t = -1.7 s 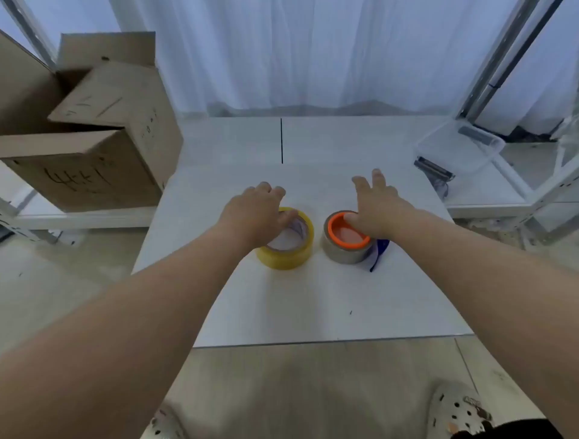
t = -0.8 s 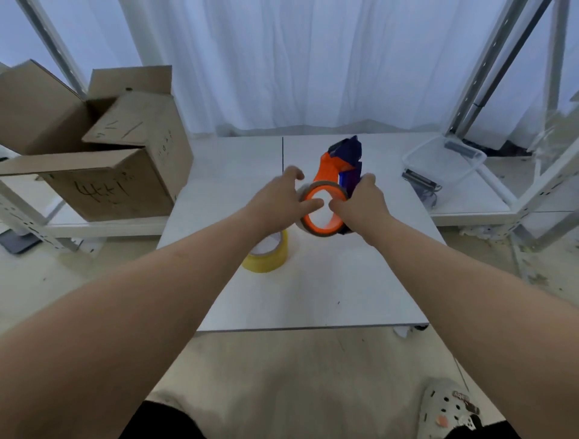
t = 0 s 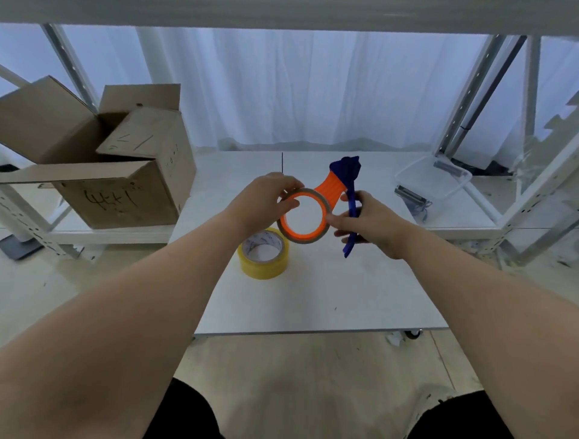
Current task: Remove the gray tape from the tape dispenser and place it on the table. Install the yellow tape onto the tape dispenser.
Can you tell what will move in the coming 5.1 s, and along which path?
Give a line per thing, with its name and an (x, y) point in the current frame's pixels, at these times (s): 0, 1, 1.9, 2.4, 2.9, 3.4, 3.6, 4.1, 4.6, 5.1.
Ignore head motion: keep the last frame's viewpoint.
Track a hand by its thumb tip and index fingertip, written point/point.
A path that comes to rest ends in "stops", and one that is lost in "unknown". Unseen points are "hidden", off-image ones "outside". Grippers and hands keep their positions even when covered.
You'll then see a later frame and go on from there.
gray tape roll: (304, 215) (304, 204) (303, 212) (280, 198) (308, 207) (309, 223) stops
yellow tape roll: (263, 253) (263, 253) (263, 253) (263, 253) (263, 253) (263, 253) (263, 253) (263, 251) (253, 227) (255, 217)
orange and blue tape dispenser: (332, 197) (333, 191) (335, 193) (354, 197) (360, 203) (354, 213) (343, 210) (321, 226) (325, 224) (329, 193)
left hand: (298, 199)/(301, 187) (310, 232)/(300, 172) (290, 193)/(299, 180) (263, 187)/(264, 186) (292, 202)/(290, 204) (296, 208)/(287, 211) (292, 208)/(286, 204) (274, 274)/(263, 258) (253, 201)/(246, 208) (266, 198)/(253, 177)
right hand: (323, 220)/(338, 200) (331, 193)/(335, 196) (331, 207)/(340, 185) (351, 191)/(370, 183) (361, 194)/(368, 194) (355, 204)/(360, 205) (341, 198)/(350, 198) (310, 223)/(330, 213) (317, 218)/(339, 210) (322, 189)/(353, 171)

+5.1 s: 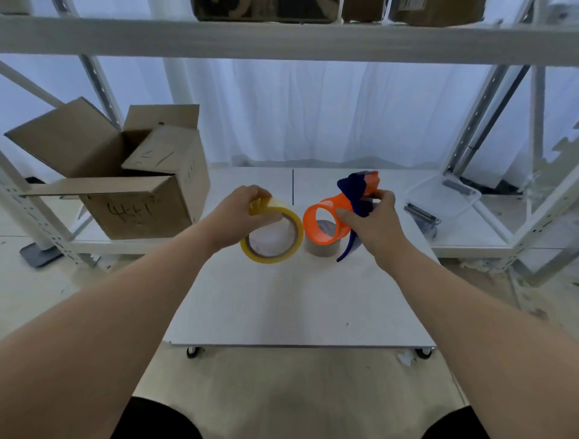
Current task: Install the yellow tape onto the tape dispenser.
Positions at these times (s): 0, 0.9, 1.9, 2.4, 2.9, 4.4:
yellow tape roll: (271, 232) (310, 246) (311, 242) (301, 185) (315, 196) (317, 217)
left hand: (283, 214)/(271, 194) (305, 231)/(304, 210) (303, 221)/(296, 217) (314, 214)/(291, 173) (307, 216)/(315, 185) (308, 185)/(300, 172)
right hand: (336, 207)/(366, 190) (331, 208)/(347, 192) (340, 215)/(359, 201) (336, 192)/(345, 201) (340, 191)/(347, 203) (336, 214)/(360, 182)

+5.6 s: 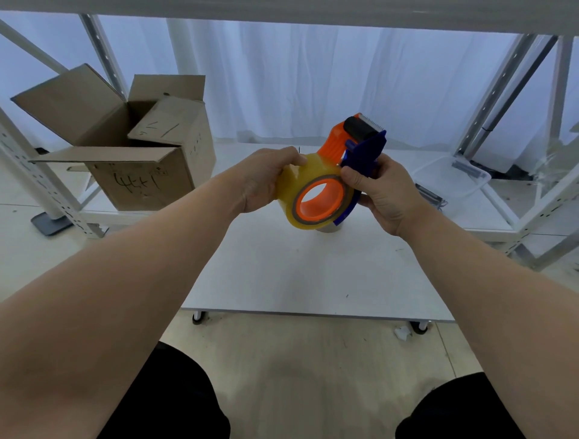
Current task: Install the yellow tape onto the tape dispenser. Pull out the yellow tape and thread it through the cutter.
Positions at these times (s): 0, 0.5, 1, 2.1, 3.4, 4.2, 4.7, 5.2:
yellow tape roll: (315, 193) (315, 180) (318, 187) (320, 171) (303, 194) stops
orange and blue tape dispenser: (344, 167) (352, 163) (343, 167) (354, 158) (320, 199) (314, 197) (311, 206) (314, 208)
left hand: (307, 161)/(306, 162) (302, 140)/(314, 151) (324, 151)/(311, 160) (311, 143)/(311, 159) (313, 171)/(314, 175) (310, 176)/(312, 180) (308, 174)/(310, 178) (309, 168)/(311, 171)
right hand: (339, 171)/(346, 153) (352, 164)/(342, 152) (334, 176)/(353, 153) (337, 164)/(360, 142) (334, 191)/(329, 175) (328, 197)/(320, 182) (321, 195)/(314, 185) (320, 192)/(318, 183)

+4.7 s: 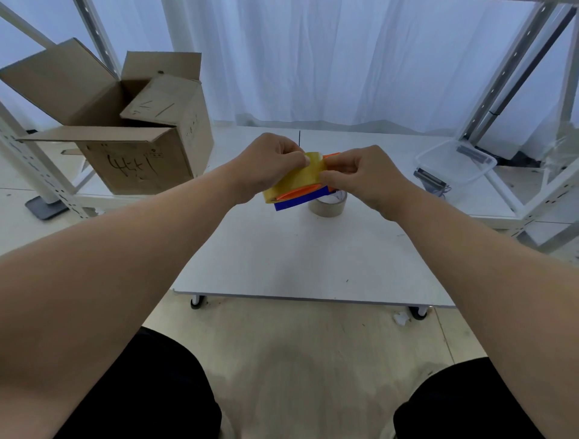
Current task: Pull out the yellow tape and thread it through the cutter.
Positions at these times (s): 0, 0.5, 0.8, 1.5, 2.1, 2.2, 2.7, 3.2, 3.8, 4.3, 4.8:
yellow tape roll: (296, 178) (299, 176) (302, 168) (303, 166) (303, 163) (301, 167) (296, 176) (300, 177) (300, 162) (304, 155) (298, 162)
orange and blue tape dispenser: (311, 187) (314, 189) (314, 179) (314, 183) (317, 180) (314, 184) (311, 193) (315, 197) (317, 161) (303, 125) (308, 133)
left hand: (309, 153)/(311, 158) (310, 146)/(312, 150) (308, 142)/(313, 147) (311, 138)/(314, 137) (311, 135)/(314, 132) (310, 138)/(313, 137) (303, 146)/(310, 146) (307, 145)/(321, 143) (305, 139)/(299, 131) (312, 140)/(302, 138) (307, 144)/(303, 141)
right hand: (322, 175)/(315, 165) (321, 172)/(319, 163) (334, 168)/(324, 154) (330, 163)/(328, 153) (326, 161)/(327, 150) (318, 167)/(323, 153) (322, 172)/(317, 165) (343, 176)/(328, 164) (303, 156)/(322, 134) (320, 156)/(326, 132) (309, 161)/(323, 135)

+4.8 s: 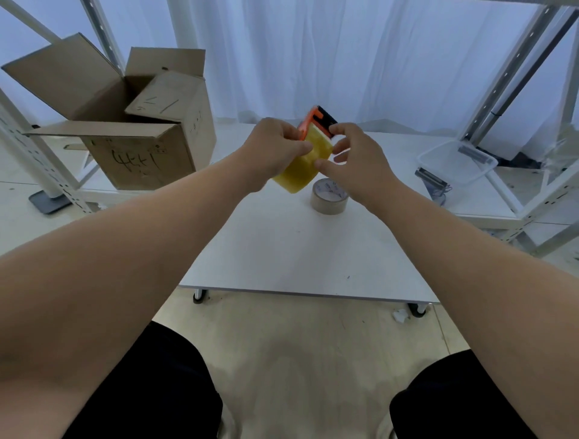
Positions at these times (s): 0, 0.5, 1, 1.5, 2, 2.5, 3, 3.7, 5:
yellow tape roll: (302, 159) (297, 186) (296, 187) (296, 189) (289, 183) (310, 176) (316, 180) (294, 205) (302, 199)
orange and blue tape dispenser: (313, 131) (316, 217) (314, 217) (316, 217) (312, 204) (321, 202) (313, 202) (293, 226) (297, 216)
left hand: (312, 142)/(308, 138) (309, 134)/(315, 143) (310, 136)/(311, 142) (312, 142)/(292, 168) (307, 140)/(295, 165) (310, 125)/(323, 130) (311, 139)/(325, 141) (306, 139)/(307, 146) (318, 153)/(306, 184)
right hand: (314, 158)/(327, 133) (313, 168)/(311, 174) (312, 172)/(310, 177) (312, 175)/(302, 176) (303, 197)/(308, 158) (318, 168)/(322, 134) (325, 177)/(326, 141) (309, 197)/(300, 199) (316, 184)/(307, 185)

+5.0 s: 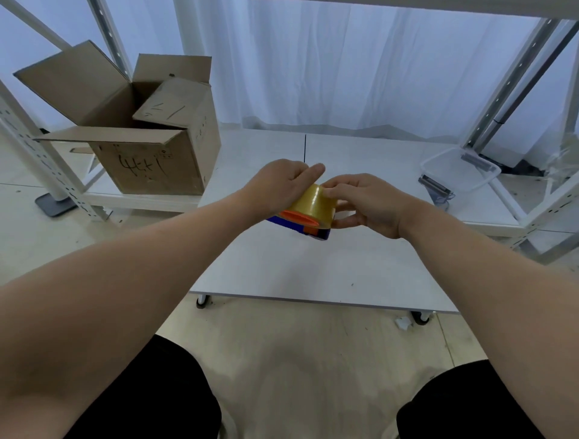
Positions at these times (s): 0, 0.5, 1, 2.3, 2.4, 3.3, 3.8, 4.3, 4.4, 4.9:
yellow tape roll: (308, 207) (307, 208) (303, 206) (307, 207) (306, 206) (304, 203) (290, 202) (295, 205) stops
orange and blue tape dispenser: (303, 224) (306, 225) (302, 224) (305, 225) (304, 224) (305, 222) (294, 227) (300, 234) stops
left hand: (324, 162)/(313, 192) (309, 166)/(291, 189) (303, 162)/(289, 188) (308, 161)/(293, 187) (308, 161)/(293, 186) (305, 158)/(293, 184) (296, 159)/(287, 178) (301, 163)/(296, 179) (303, 165)/(298, 182) (299, 164)/(296, 178)
right hand: (322, 193)/(313, 194) (329, 207)/(310, 200) (316, 198)/(304, 196) (330, 202)/(313, 196) (325, 197)/(315, 200) (327, 195)/(315, 189) (317, 189)/(308, 173) (321, 177)/(317, 183) (324, 181)/(319, 187) (324, 181)/(315, 178)

